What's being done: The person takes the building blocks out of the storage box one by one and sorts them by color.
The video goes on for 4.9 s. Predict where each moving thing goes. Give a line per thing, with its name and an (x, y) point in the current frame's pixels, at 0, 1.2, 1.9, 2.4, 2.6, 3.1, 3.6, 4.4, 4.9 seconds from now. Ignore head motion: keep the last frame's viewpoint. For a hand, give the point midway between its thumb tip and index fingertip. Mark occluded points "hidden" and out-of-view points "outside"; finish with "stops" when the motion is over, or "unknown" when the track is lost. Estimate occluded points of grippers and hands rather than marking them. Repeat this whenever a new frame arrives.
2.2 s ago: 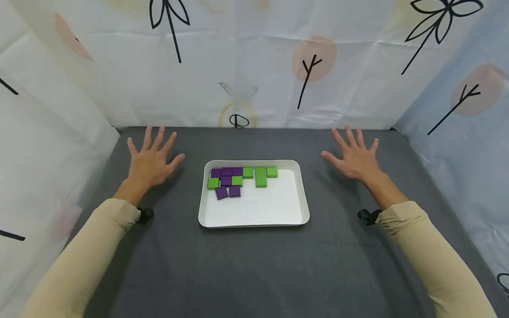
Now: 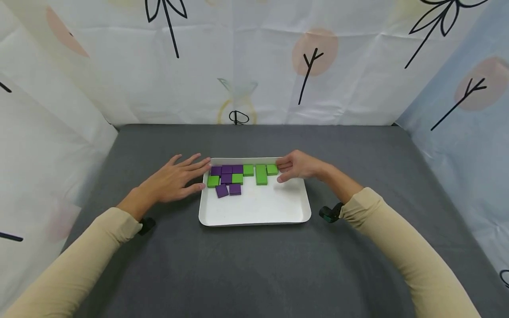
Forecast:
green block: (272, 169) (268, 171) (272, 166) (289, 153) (300, 150) (316, 161) stops
right hand: (275, 171) (271, 172) (275, 167) (292, 154) (303, 152) (320, 163) (318, 166) (298, 153) (272, 167)

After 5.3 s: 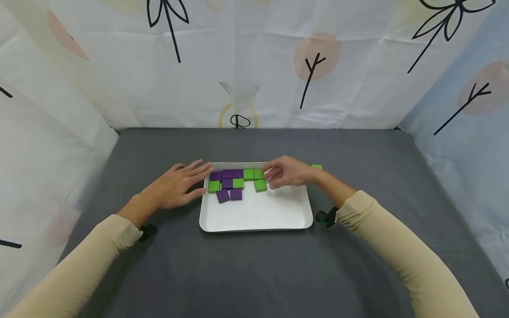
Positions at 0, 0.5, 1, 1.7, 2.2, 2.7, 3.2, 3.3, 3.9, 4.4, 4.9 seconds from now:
green block: (260, 185) (258, 186) (257, 187) (261, 185) (284, 171) (316, 160) (335, 166) (335, 168) (332, 170) stops
right hand: (265, 180) (262, 186) (259, 188) (264, 186) (286, 171) (318, 161) (336, 166) (337, 168) (334, 171) (326, 157) (290, 160)

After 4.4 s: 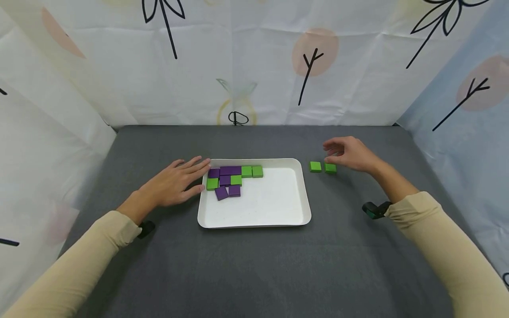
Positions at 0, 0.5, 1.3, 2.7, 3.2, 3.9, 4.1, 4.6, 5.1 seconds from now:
green block: (257, 170) (257, 170) (257, 170) (257, 174) (257, 175) (278, 166) (292, 161) (330, 159) (344, 167)
right hand: (324, 154) (288, 157) (264, 171) (259, 173) (260, 174) (282, 166) (297, 162) (334, 160) (348, 167)

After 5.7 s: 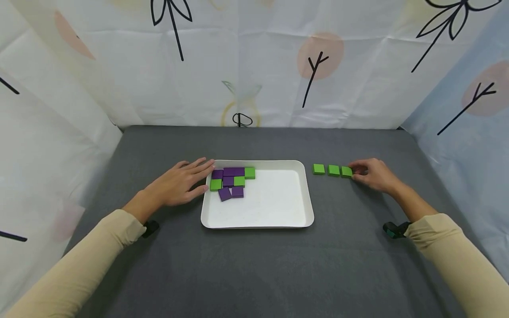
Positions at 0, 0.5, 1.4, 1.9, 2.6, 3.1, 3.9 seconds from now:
green block: (250, 172) (250, 172) (250, 172) (250, 172) (250, 173) (249, 175) (259, 178)
right hand: (351, 172) (350, 170) (290, 160) (264, 175) (253, 174) (252, 175) (262, 178)

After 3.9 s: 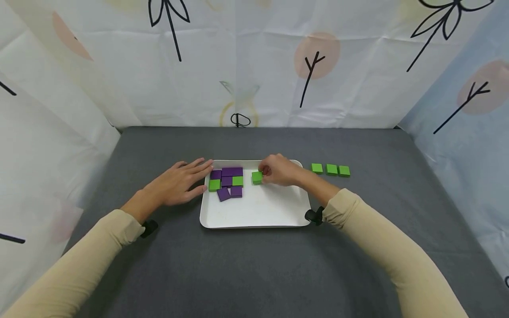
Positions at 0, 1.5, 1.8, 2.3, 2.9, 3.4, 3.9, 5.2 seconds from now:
green block: (257, 178) (350, 163) (355, 166) (357, 171) stops
right hand: (260, 178) (354, 164) (360, 167) (362, 172) (348, 160) (303, 158) (266, 170) (241, 183)

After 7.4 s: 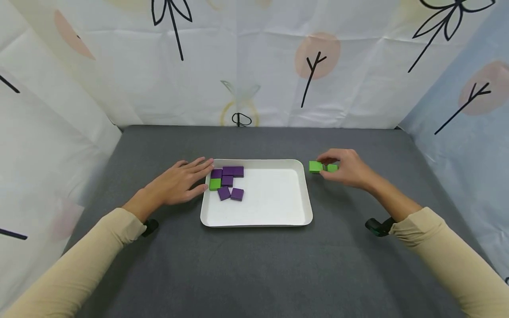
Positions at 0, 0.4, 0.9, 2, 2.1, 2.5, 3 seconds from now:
green block: (315, 166) (348, 162) (371, 167) (372, 174) (372, 174) (372, 175) hidden
right hand: (319, 167) (353, 163) (376, 167) (376, 174) (375, 172) (357, 156) (303, 155)

